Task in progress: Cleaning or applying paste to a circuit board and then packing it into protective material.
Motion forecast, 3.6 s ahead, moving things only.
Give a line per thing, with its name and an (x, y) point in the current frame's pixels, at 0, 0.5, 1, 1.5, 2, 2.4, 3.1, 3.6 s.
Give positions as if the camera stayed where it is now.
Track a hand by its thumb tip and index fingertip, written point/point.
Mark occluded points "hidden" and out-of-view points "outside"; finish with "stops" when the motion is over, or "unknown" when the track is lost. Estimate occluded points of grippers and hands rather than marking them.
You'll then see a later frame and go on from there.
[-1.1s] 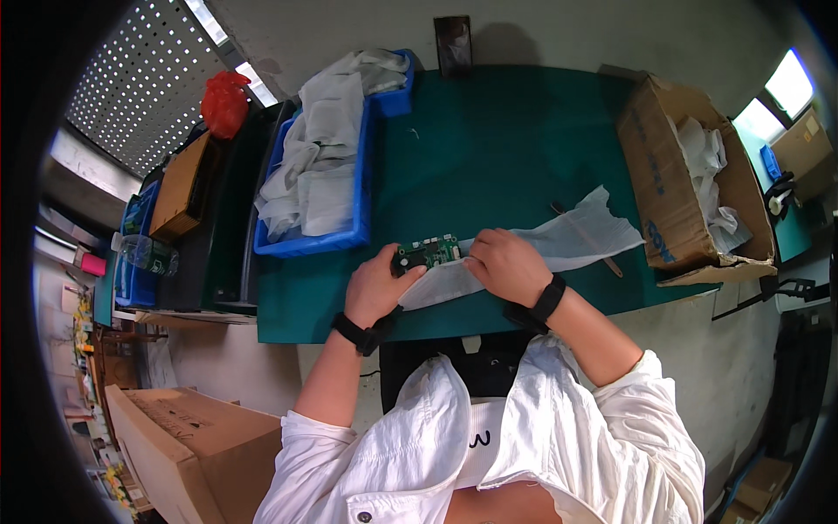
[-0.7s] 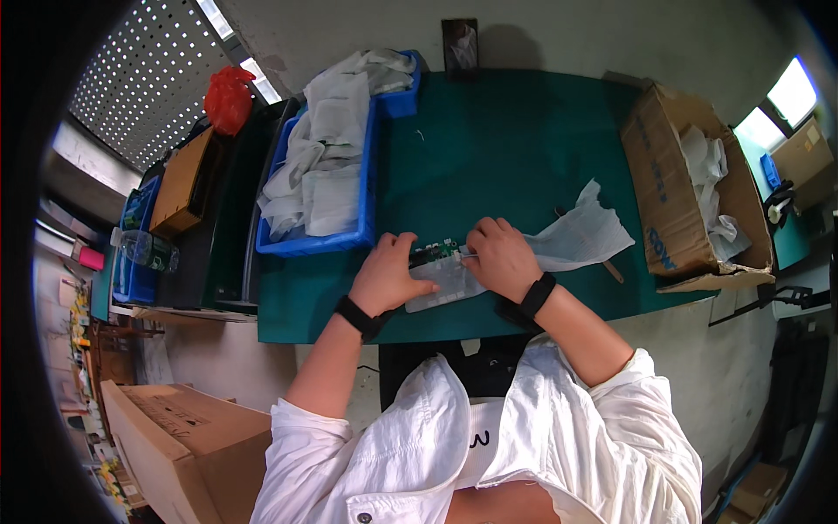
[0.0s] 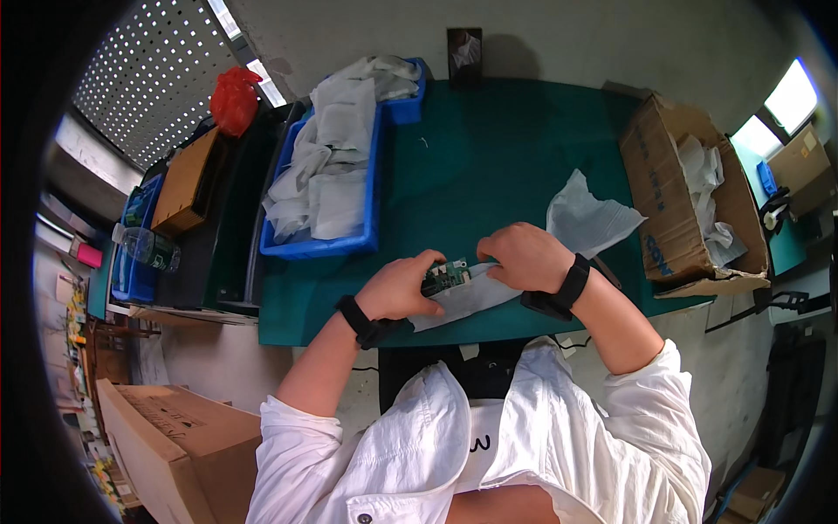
green circuit board: (443, 276) (456, 299) (448, 285) (415, 247) (399, 262) (384, 275) hidden hidden
white foam wrapping sheet: (511, 278) (517, 303) (507, 291) (449, 250) (404, 240) (424, 265) (293, 161) (303, 124)
left hand: (440, 313)/(437, 270) (444, 322)/(450, 287) (443, 306)/(438, 273) (426, 247)/(437, 238) (379, 245)/(377, 220) (408, 296)/(390, 254) (265, 159)/(269, 150) (297, 151)/(293, 153)
right hand: (496, 272)/(490, 260) (506, 295)/(467, 270) (511, 276)/(497, 255) (444, 307)/(449, 290) (431, 344)/(418, 301) (423, 292)/(411, 258) (391, 250)/(375, 219) (514, 285)/(508, 260)

